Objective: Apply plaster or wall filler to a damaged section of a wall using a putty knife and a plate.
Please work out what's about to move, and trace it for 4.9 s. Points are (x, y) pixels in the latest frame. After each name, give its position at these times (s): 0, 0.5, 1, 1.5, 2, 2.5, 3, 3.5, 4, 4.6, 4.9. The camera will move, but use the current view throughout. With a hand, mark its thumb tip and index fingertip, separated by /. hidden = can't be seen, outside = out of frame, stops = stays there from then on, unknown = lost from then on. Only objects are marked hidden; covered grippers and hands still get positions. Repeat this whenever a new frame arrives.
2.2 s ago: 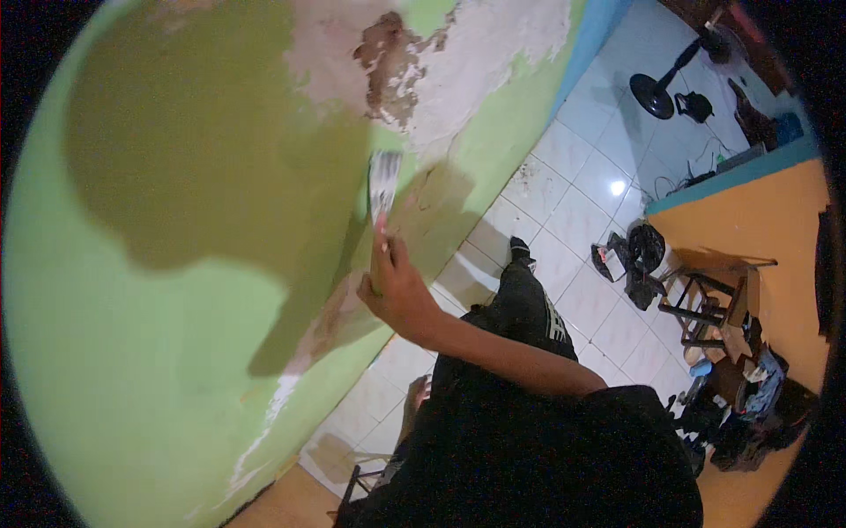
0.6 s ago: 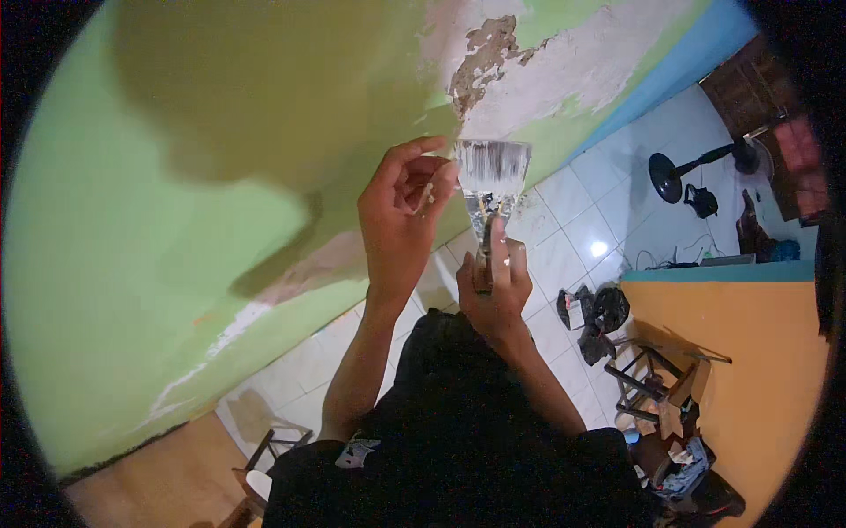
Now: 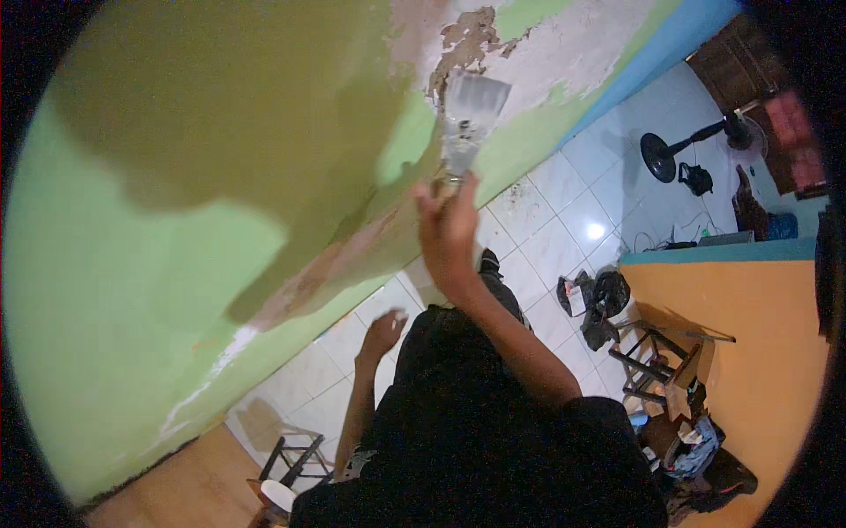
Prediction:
putty knife with green-tipped wooden handle: (459, 154) (436, 164) (456, 143) (437, 180) (415, 210) (377, 218) (374, 218) (422, 203) (453, 198) (403, 211) (416, 170)
left hand: (405, 319)/(401, 315) (367, 383)/(372, 380) (368, 350)/(373, 345) (363, 351)/(368, 347) (370, 348)/(375, 346) (371, 362)/(375, 359) (367, 362)/(372, 359) (373, 352)/(379, 350) (382, 355)/(386, 353) (225, 519)/(168, 445) unknown
right hand: (428, 194)/(447, 186) (391, 205)/(408, 193) (422, 190)/(459, 155) (391, 237)/(419, 198) (413, 264)/(427, 226) (392, 223)/(375, 266) (387, 222)/(381, 273) (435, 206)/(412, 258) (434, 214)/(430, 217) (376, 254)/(411, 206) (384, 227)/(422, 172)

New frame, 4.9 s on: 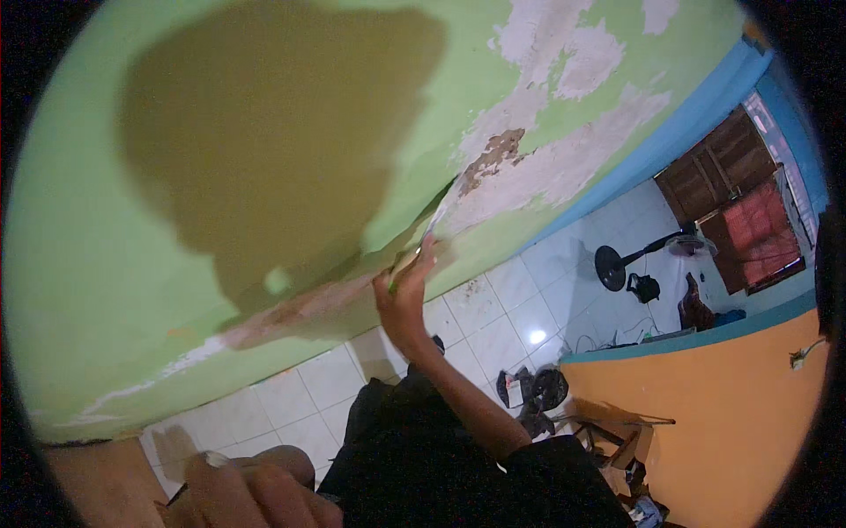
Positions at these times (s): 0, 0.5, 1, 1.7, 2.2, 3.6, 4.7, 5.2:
putty knife with green-tipped wooden handle: (427, 235) (420, 232) (417, 234) (456, 250) (436, 242) (488, 382) (520, 380) (564, 174)
right hand: (388, 275)/(432, 238) (389, 269)/(427, 241) (382, 279)/(413, 249) (466, 272)/(431, 277) (437, 270)/(410, 284) (486, 396)/(484, 394) (507, 385)/(506, 389) (555, 187)/(548, 193)

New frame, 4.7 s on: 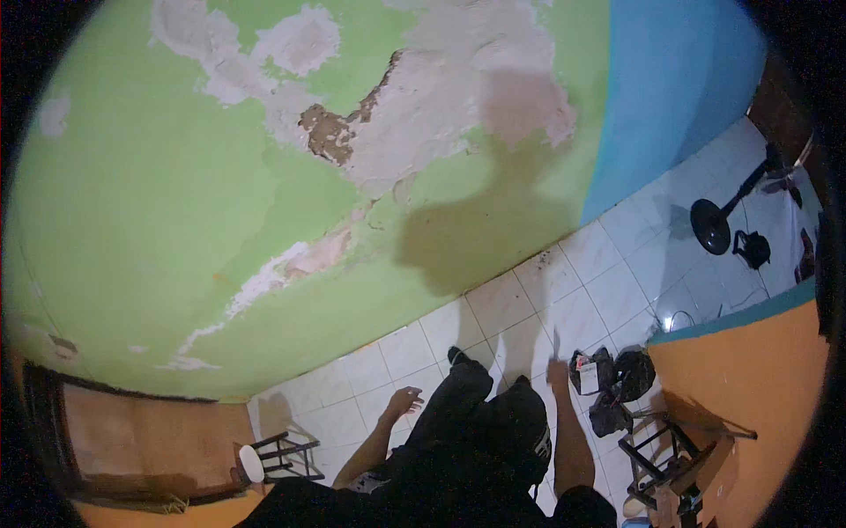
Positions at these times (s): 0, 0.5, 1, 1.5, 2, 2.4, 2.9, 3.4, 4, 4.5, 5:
putty knife with green-tipped wooden handle: (556, 355) (428, 109) (381, 170) (368, 191) (411, 193) (478, 139) (432, 154) (427, 164) (456, 188) (419, 189) (409, 186)
left hand: (413, 393)/(416, 395) (397, 436)/(402, 437) (396, 390)/(400, 389) (375, 372)/(382, 374) (402, 378)/(406, 381) (447, 334)/(452, 339) (471, 322)/(475, 324) (452, 337)/(455, 336) (471, 299)/(477, 297) (480, 345)/(484, 345) (494, 348)/(496, 346)
right hand: (540, 360)/(541, 365) (415, 125)/(426, 133) (362, 188)/(372, 194) (352, 205)/(364, 207) (396, 207)/(403, 214) (464, 151)/(467, 159) (436, 170)/(440, 160) (438, 174)/(443, 167) (458, 198)/(465, 191) (438, 196)/(443, 190) (430, 189)/(435, 183)

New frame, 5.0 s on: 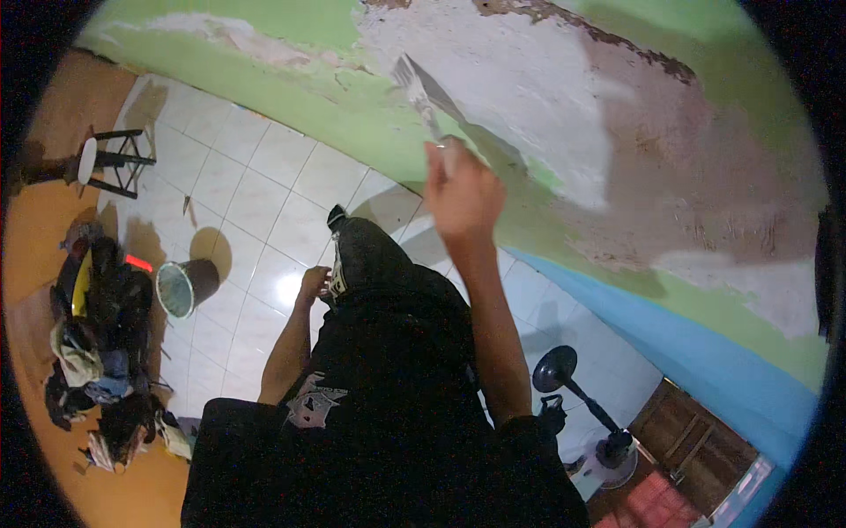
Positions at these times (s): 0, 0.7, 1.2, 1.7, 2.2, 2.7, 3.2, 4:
putty knife with green-tipped wooden handle: (431, 121) (489, 298) (499, 240) (505, 144) (486, 154) (479, 240) (488, 262) (482, 259)
left hand: (326, 272)/(331, 270) (514, 109)/(473, 48) (385, 152)/(367, 114) (306, 308)/(304, 307) (307, 220)/(309, 214) (490, 129)/(516, 71) (519, 147)/(529, 78) (533, 154)/(552, 78)
right hand: (439, 160)/(454, 158) (492, 316)/(486, 321) (499, 266)/(502, 265) (500, 177)/(513, 169) (496, 177)/(513, 170) (472, 259)/(478, 259) (484, 278)/(485, 279) (483, 277)/(483, 277)

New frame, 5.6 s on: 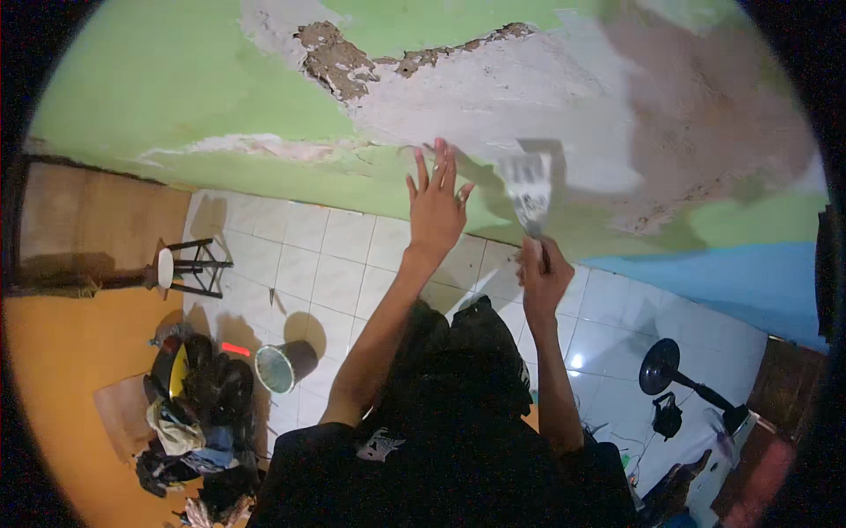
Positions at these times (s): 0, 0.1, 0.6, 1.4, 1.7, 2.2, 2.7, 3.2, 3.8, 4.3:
putty knife with green-tipped wooden handle: (534, 222) (485, 182) (522, 144) (483, 139) (361, 163) (413, 147) (461, 129) (465, 120) (386, 144) (339, 166)
left hand: (472, 184)/(450, 146) (449, 213)/(438, 180) (336, 364)/(334, 362) (310, 340)/(317, 334) (303, 335)/(312, 327) (324, 312)/(321, 310) (330, 332)/(335, 333) (345, 343)/(348, 344) stops
right hand: (526, 246)/(528, 246) (493, 208)/(503, 204) (502, 176)/(488, 190) (451, 151)/(425, 156) (368, 170)/(360, 179) (406, 159)/(387, 173) (421, 138)/(399, 149) (438, 139)/(402, 146) (368, 157)/(357, 166) (340, 172)/(336, 189)

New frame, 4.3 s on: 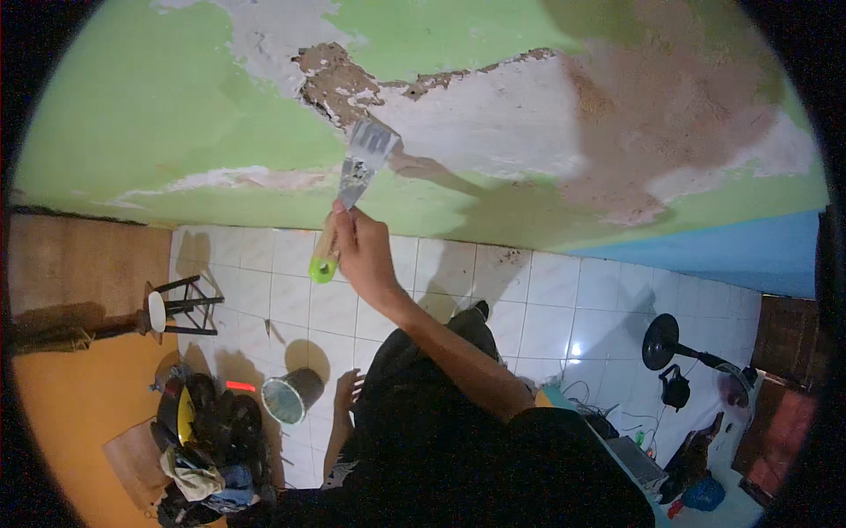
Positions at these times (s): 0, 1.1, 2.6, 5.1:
putty knife with green-tipped wooden handle: (348, 195) (498, 173) (399, 194) (499, 331)
left hand: (355, 369)/(359, 368) (346, 361)/(354, 362) (337, 359)/(343, 359) (337, 332)/(345, 331)
right hand: (351, 203)/(346, 220) (457, 185)/(435, 189) (391, 206)/(372, 215) (488, 346)/(489, 347)

